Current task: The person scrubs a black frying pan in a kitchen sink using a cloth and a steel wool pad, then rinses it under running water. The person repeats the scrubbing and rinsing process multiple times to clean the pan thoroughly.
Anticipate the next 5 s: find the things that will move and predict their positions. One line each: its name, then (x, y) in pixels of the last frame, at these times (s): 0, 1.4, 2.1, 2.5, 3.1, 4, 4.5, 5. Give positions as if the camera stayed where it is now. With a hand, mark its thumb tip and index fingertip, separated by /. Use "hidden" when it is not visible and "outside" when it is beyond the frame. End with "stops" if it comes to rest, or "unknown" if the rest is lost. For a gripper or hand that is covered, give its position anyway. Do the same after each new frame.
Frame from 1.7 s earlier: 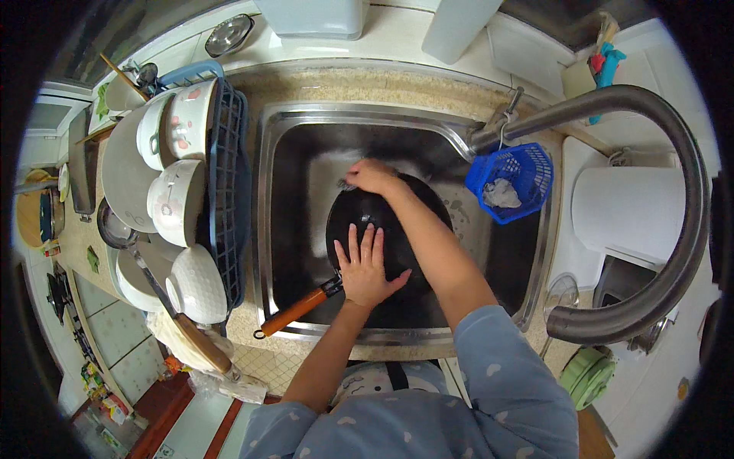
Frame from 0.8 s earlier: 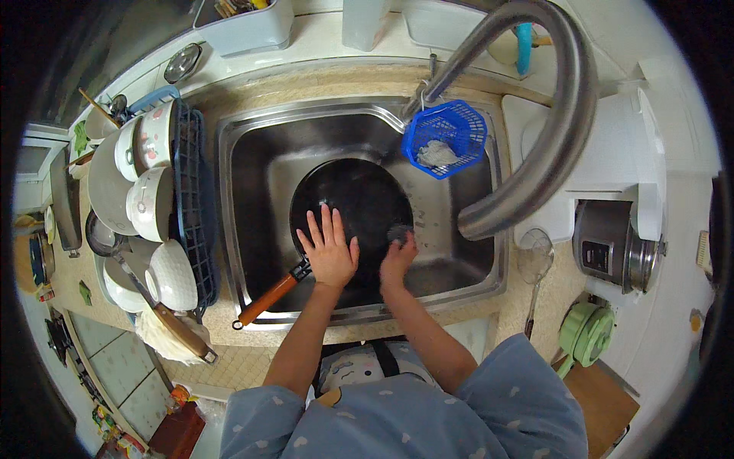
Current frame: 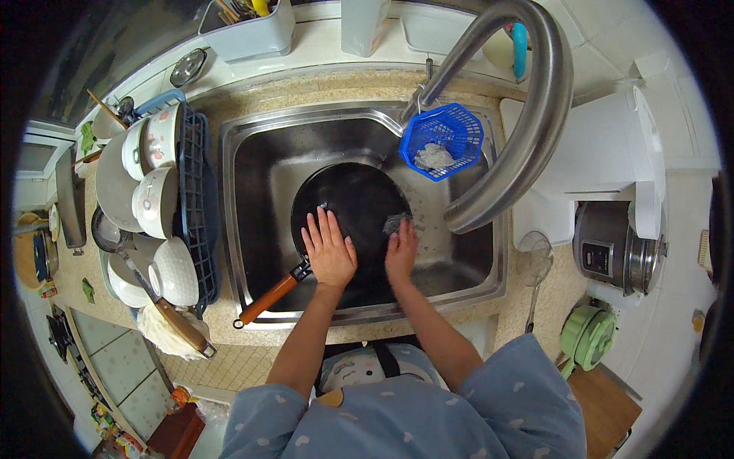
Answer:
steel wool pad: (396, 225) (323, 231) (305, 193) (311, 229) (363, 160) (417, 233) (333, 195) (372, 168)
left hand: (346, 237)/(329, 212) (281, 234)/(300, 235) (277, 233)/(300, 238) (274, 233)/(305, 229) (298, 237)/(310, 235) (290, 229)/(305, 231) (289, 238)/(307, 250) (297, 245)/(310, 259)
right hand: (392, 234)/(401, 221) (308, 249)/(300, 237) (305, 192)/(308, 188) (301, 240)/(300, 233) (368, 155)/(372, 158) (418, 226)/(402, 229) (332, 204)/(333, 193) (367, 158)/(374, 160)

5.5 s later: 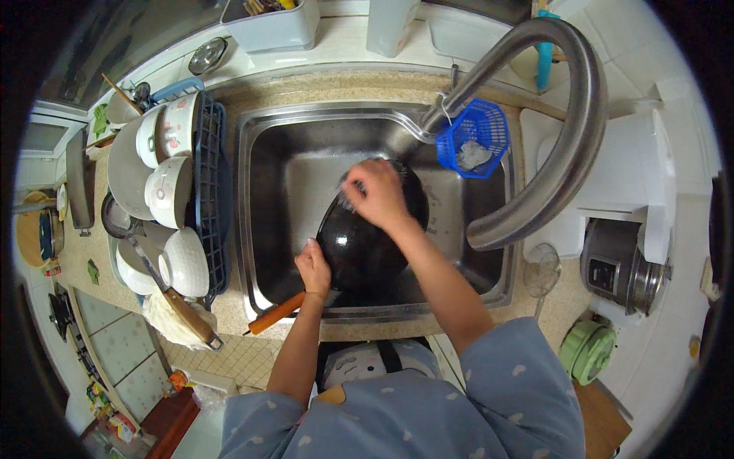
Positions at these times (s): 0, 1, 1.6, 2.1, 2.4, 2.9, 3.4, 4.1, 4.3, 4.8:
black frying pan with wooden handle: (372, 227) (377, 226) (378, 224) (381, 227) (375, 224) (367, 221) (353, 213) (353, 202) (353, 204) (353, 209)
steel wool pad: (351, 190) (419, 169) (349, 198) (423, 165) (426, 188) (430, 223) (419, 229) (401, 248) (396, 229) (375, 203)
left hand: (310, 237)/(316, 258) (314, 238)/(321, 257) (298, 241)/(320, 249) (325, 230)/(320, 254) (316, 223)/(314, 249) (298, 210)/(309, 222) (288, 236)/(299, 232) (299, 243)/(314, 229) unknown
right hand: (348, 185)/(355, 182) (419, 163)/(414, 162) (315, 240)/(320, 234) (426, 161)/(423, 161) (427, 183)/(416, 189) (426, 211)/(413, 212) (420, 226)/(409, 219) (400, 250)/(414, 236) (396, 232)/(412, 209) (376, 200)/(376, 181)

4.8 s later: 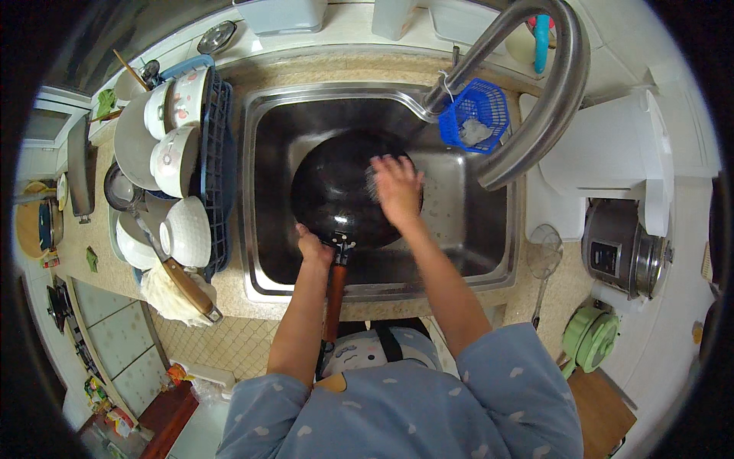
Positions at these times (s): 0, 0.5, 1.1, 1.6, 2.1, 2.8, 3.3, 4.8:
black frying pan with wooden handle: (356, 190) (367, 199) (362, 204) (367, 199) (364, 196) (365, 191) (365, 190) (370, 196)
steel wool pad: (378, 181) (359, 210) (393, 215) (340, 174) (354, 209) (359, 235) (351, 235) (338, 188)
left hand: (297, 223)/(314, 211) (303, 220)/(322, 212) (300, 208)/(315, 207) (294, 207)/(317, 195) (283, 205)/(316, 192) (314, 202)/(323, 213) (311, 196)/(324, 205) (334, 244)/(325, 234)
right hand: (380, 178)/(379, 159) (324, 232)/(316, 212) (395, 216)/(400, 201) (311, 193)/(308, 179) (332, 233)/(323, 220) (360, 246)/(351, 233) (358, 244)/(347, 237) (322, 214)/(323, 215)

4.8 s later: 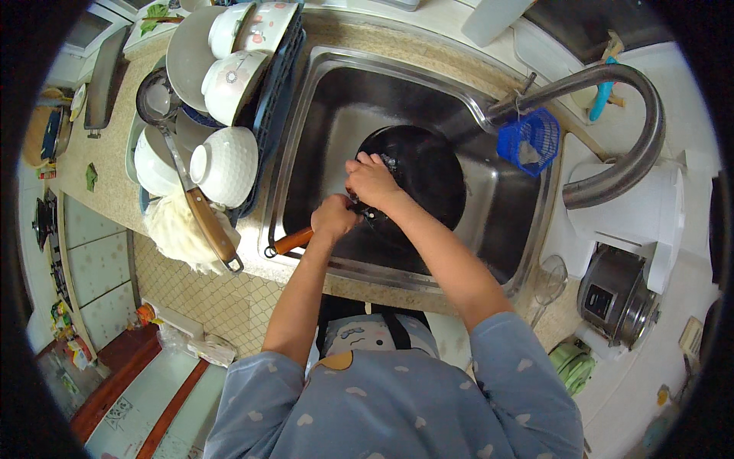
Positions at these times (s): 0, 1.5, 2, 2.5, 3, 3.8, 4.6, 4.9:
steel wool pad: (380, 166) (387, 217) (407, 229) (404, 231) (385, 201) (387, 171) (445, 170) (391, 165)
left hand: (360, 220)/(352, 209) (359, 215)/(349, 198) (356, 213)/(350, 197) (356, 210)/(350, 195) (349, 216)/(348, 195) (349, 219)/(343, 193) (351, 219)/(346, 210) (347, 219)/(344, 209)
right hand: (357, 188)/(357, 189) (364, 238)/(364, 234) (396, 253)/(391, 248) (398, 257)/(396, 254) (379, 220)/(376, 213) (377, 173)/(378, 164) (444, 170)/(449, 160) (382, 167)/(383, 151)

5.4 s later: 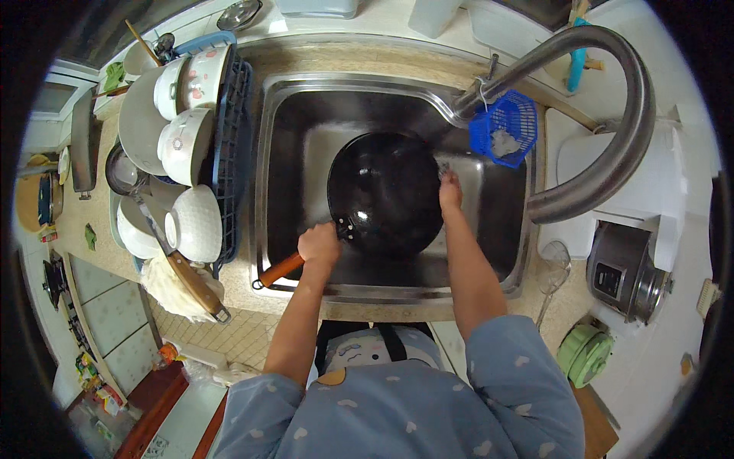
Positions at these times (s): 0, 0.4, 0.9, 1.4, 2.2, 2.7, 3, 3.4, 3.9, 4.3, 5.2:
steel wool pad: (444, 172) (433, 235) (430, 184) (376, 207) (389, 176) (417, 198) (407, 207) (419, 227) (427, 211) (433, 201) (392, 202)
left hand: (333, 241)/(329, 235) (335, 238)/(332, 233) (334, 236)/(332, 229) (332, 234)/(329, 228) (329, 234)/(326, 226) (330, 235)/(326, 227) (383, 217)/(367, 202) (411, 200)/(414, 187) (427, 195)/(423, 188) (440, 192)/(434, 187) (403, 195)/(394, 184)
right hand: (447, 173)/(447, 171) (434, 234)/(430, 234) (426, 189)/(441, 178) (374, 216)/(379, 190) (384, 184)/(389, 161) (416, 207)/(426, 189) (409, 219)/(414, 199) (504, 143)/(501, 144) (481, 55)/(488, 60) (497, 49)/(487, 55) (420, 175)/(409, 189)

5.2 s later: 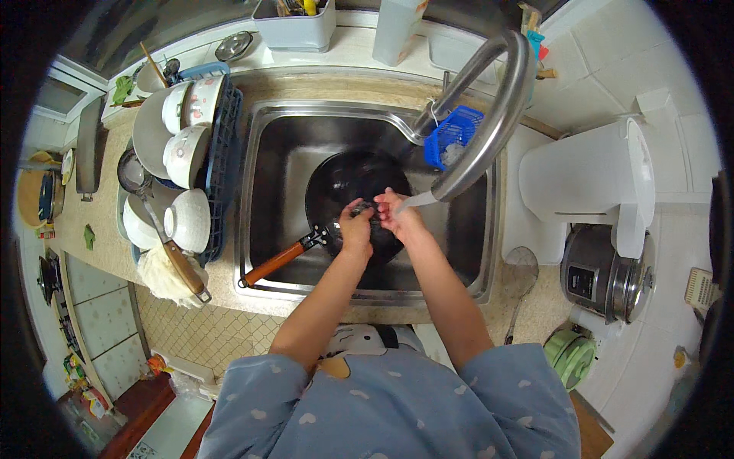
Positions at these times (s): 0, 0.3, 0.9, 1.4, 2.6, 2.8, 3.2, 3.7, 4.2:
black frying pan with wooden handle: (359, 208) (359, 208) (359, 208) (359, 208) (397, 219) stops
steel wool pad: (361, 215) (321, 219) (325, 210) (387, 210) (374, 213) (353, 215) (381, 216) (364, 221) (322, 225)
left hand: (370, 207)/(363, 198) (304, 209)/(296, 201) (322, 204)/(313, 189) (383, 200)/(383, 199) (344, 218)/(352, 217) (344, 219)/(353, 216) (342, 214)/(344, 211) (345, 220)/(344, 209) (310, 210)/(303, 211)
right hand: (385, 189)/(376, 202) (359, 199)/(346, 213) (379, 208)/(364, 213) (392, 202)/(390, 196) (370, 224)/(379, 199) (356, 237)/(349, 219) (384, 240)/(379, 218) (386, 203)/(378, 206) (368, 217)/(354, 233)

